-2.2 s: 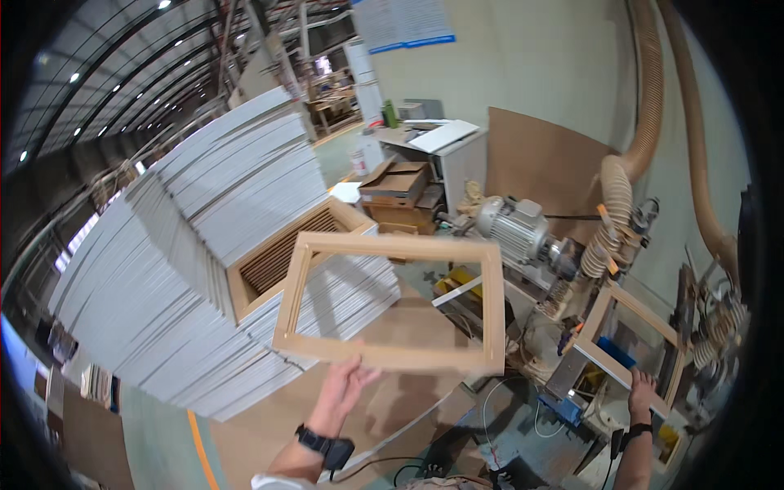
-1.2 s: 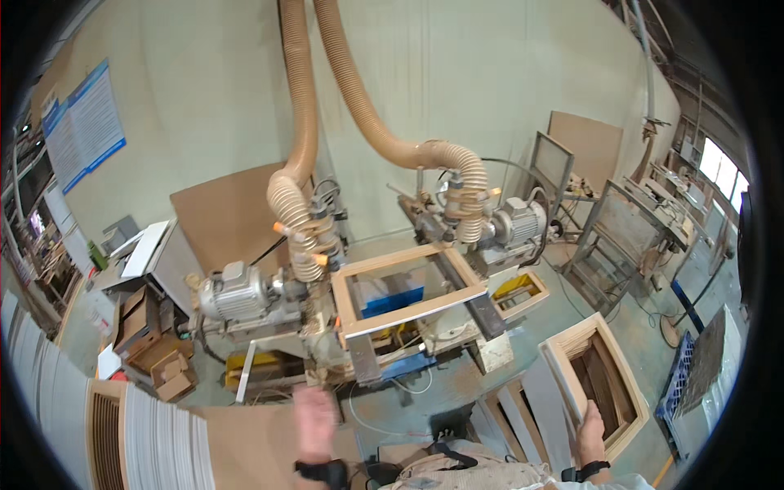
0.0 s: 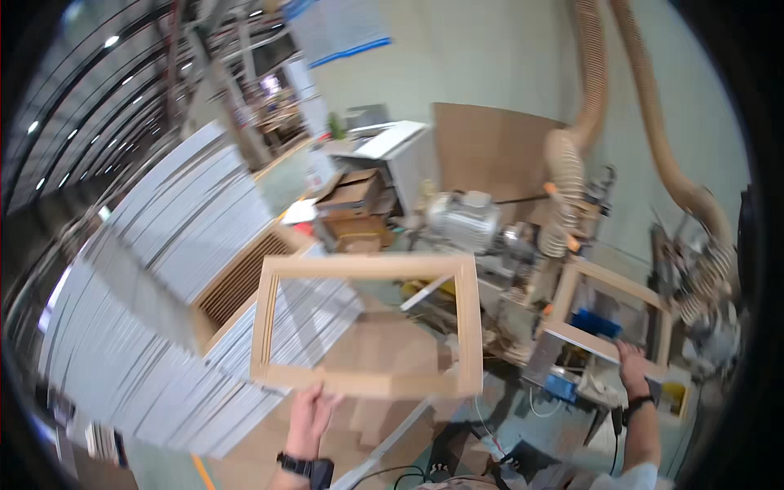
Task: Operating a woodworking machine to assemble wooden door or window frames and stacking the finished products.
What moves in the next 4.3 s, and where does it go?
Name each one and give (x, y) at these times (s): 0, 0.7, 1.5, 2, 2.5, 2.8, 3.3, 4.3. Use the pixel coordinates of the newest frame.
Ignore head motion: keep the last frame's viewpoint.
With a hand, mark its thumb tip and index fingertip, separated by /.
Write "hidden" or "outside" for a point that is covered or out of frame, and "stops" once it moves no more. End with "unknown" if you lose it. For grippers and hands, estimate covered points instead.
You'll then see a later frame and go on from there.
rectangular wooden frame: (366, 325) (242, 283) (242, 283) (242, 283) (242, 283) (242, 283) hidden hidden
rectangular wooden frame: (611, 316) (612, 317) (607, 319) (512, 400) (373, 355) (258, 293) (241, 280) (241, 280)
rectangular wooden frame: hidden hidden (656, 462) (605, 353) (609, 315) (605, 315) (615, 315) (580, 373)
rectangular wooden frame: hidden hidden hidden hidden hidden hidden outside (658, 380)
left hand: (319, 387)/(323, 374) (233, 321)/(246, 324) (585, 333)/(588, 338) (452, 426)/(458, 422) (321, 408)/(327, 392) (265, 339)/(268, 328) (241, 307)/(264, 307) (543, 403)/(550, 399)
right hand: (622, 355)/(618, 341) (630, 486)/(659, 471) outside (609, 397)/(607, 382) (614, 352)/(612, 343) (602, 377)/(616, 340) unknown

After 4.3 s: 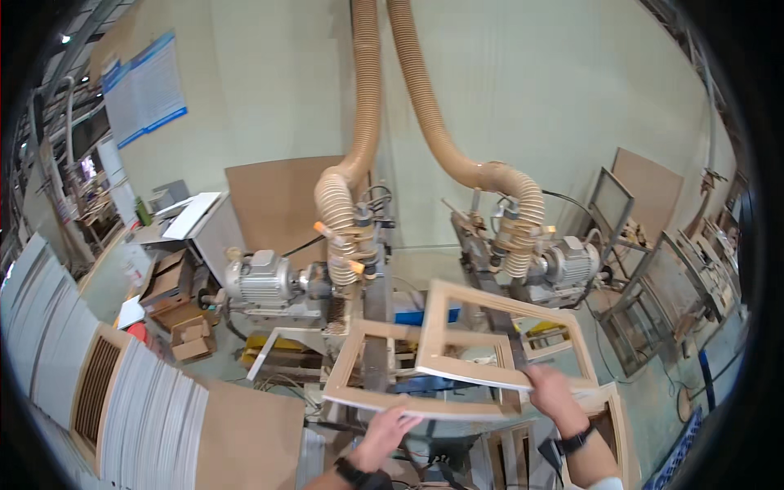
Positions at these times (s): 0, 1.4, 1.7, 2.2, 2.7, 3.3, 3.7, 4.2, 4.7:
rectangular wooden frame: (423, 367) (91, 395) (91, 395) (91, 395) (91, 395) (91, 395) hidden hidden hidden
rectangular wooden frame: (506, 337) (434, 308) (434, 308) (417, 317) (309, 428) (97, 395) (92, 385) stops
rectangular wooden frame: hidden (581, 419) (561, 450) (519, 356) (439, 307) (434, 306) (442, 302) (437, 309) (409, 389)
rectangular wooden frame: hidden hidden hidden hidden hidden hidden (578, 437) (596, 419) (451, 332)
left hand: (405, 406)/(410, 400) (103, 425)/(116, 424) (293, 389)/(303, 397) (418, 347)/(422, 345) (280, 478)/(284, 469) (114, 433)/(116, 427) (108, 426)/(125, 424) (424, 341)/(430, 347) (379, 423)/(386, 417)
right hand: (531, 387)/(527, 375) (568, 427)/(592, 400) (554, 484)/(573, 468) (538, 414)/(539, 395) (455, 337)/(449, 332) (457, 365)/(452, 334) (563, 460)/(588, 434) (590, 473)/(596, 461) (486, 363)/(477, 353)

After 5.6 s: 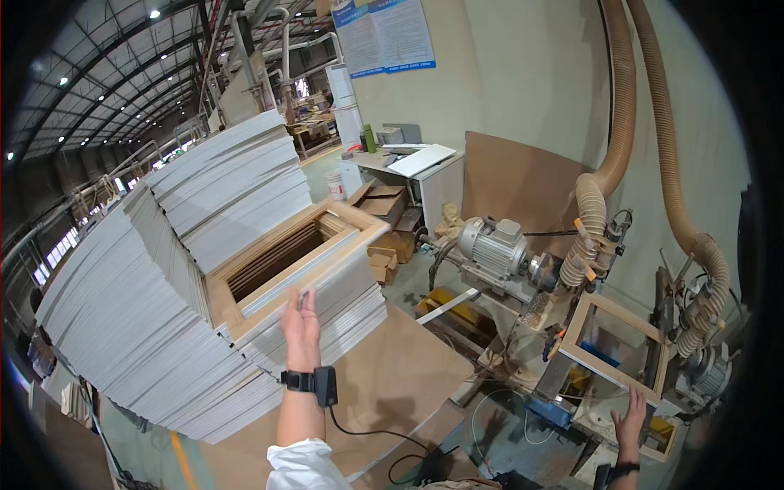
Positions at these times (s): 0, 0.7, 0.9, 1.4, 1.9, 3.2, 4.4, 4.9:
rectangular wooden frame: (294, 261) (282, 247) (282, 247) (282, 247) (282, 247) hidden hidden hidden
rectangular wooden frame: (616, 347) (616, 347) (616, 350) (533, 407) (376, 278) (295, 245) hidden hidden
rectangular wooden frame: hidden hidden hidden (628, 361) (621, 345) (613, 352) (286, 250) (282, 242)
rectangular wooden frame: hidden hidden hidden hidden hidden (653, 390) (623, 346) (623, 346)
left hand: (296, 292)/(298, 286) (572, 373)/(575, 383) (599, 365)/(599, 371) (484, 425)/(489, 423) (334, 338)/(336, 329) (588, 392)/(591, 383) (268, 276)/(280, 276) (564, 372)/(567, 382)

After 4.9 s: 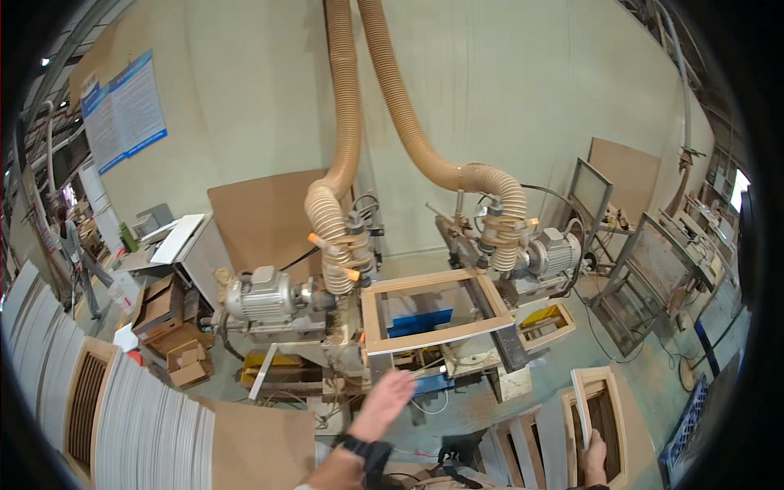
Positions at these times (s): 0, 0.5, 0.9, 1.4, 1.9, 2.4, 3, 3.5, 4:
rectangular wooden frame: (434, 309) (431, 343) (306, 435) (97, 399) (87, 395) stops
rectangular wooden frame: (583, 409) (480, 326) (432, 307) (427, 306) (433, 305) (439, 312) (358, 425) (136, 399) (139, 421)
rectangular wooden frame: hidden hidden hidden hidden hidden (591, 384) (436, 317) (416, 310) (417, 313)
left hand: (385, 372)/(398, 375) (423, 382)/(425, 377) outside/(294, 486) (119, 448)/(113, 438) (88, 445)/(101, 437) (430, 343)/(435, 349) (335, 475)/(340, 466) (157, 473)/(154, 461) outside/(140, 484)
right hand: (583, 446)/(591, 436) (504, 360)/(490, 346) (445, 336)/(438, 329) (452, 347)/(442, 321) (568, 456)/(583, 438) (592, 432)/(595, 422) (457, 345)/(450, 338) (434, 333)/(429, 329) (436, 338)/(434, 334)

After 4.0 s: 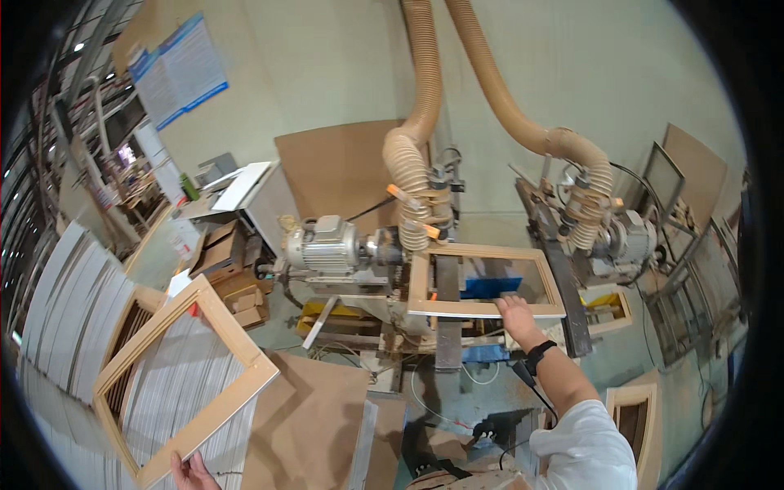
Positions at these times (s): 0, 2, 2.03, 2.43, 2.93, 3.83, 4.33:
rectangular wooden frame: (181, 380) (119, 358) stops
rectangular wooden frame: (484, 281) (498, 272) (498, 272) (498, 272) (489, 294) (171, 388) (196, 396)
rectangular wooden frame: hidden hidden hidden (647, 396) (532, 300) (471, 284) (505, 306)
left hand: (172, 455)/(173, 444) (141, 364)/(154, 361) (140, 363)/(153, 360) (337, 329)/(347, 341) (482, 326)/(484, 315) (194, 467)/(176, 450) (204, 482)/(198, 467)
right hand: (503, 311)/(500, 306) (584, 467)/(602, 450) (584, 467)/(602, 450) (633, 441)/(642, 427) (569, 340)/(556, 322) (502, 310)/(491, 301) (528, 342)/(520, 332)

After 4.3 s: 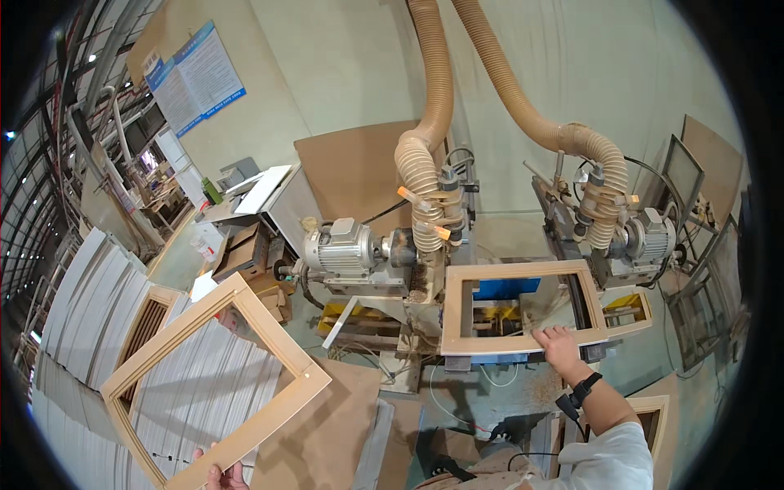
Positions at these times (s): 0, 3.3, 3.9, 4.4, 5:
rectangular wooden frame: (211, 386) (137, 352) (134, 350) stops
rectangular wooden frame: (522, 306) (518, 279) (518, 279) (505, 293) (327, 402)
rectangular wooden frame: hidden hidden (642, 443) (627, 324) (515, 275)
left hand: (212, 467)/(208, 453) (164, 377)/(159, 369) (436, 345)/(448, 346) (506, 324)/(510, 321) (317, 464)/(319, 451)
right hand: (544, 343)/(536, 333) (599, 382)/(619, 350) (606, 481)/(617, 474) (621, 386)/(621, 365) (533, 305)/(525, 299)

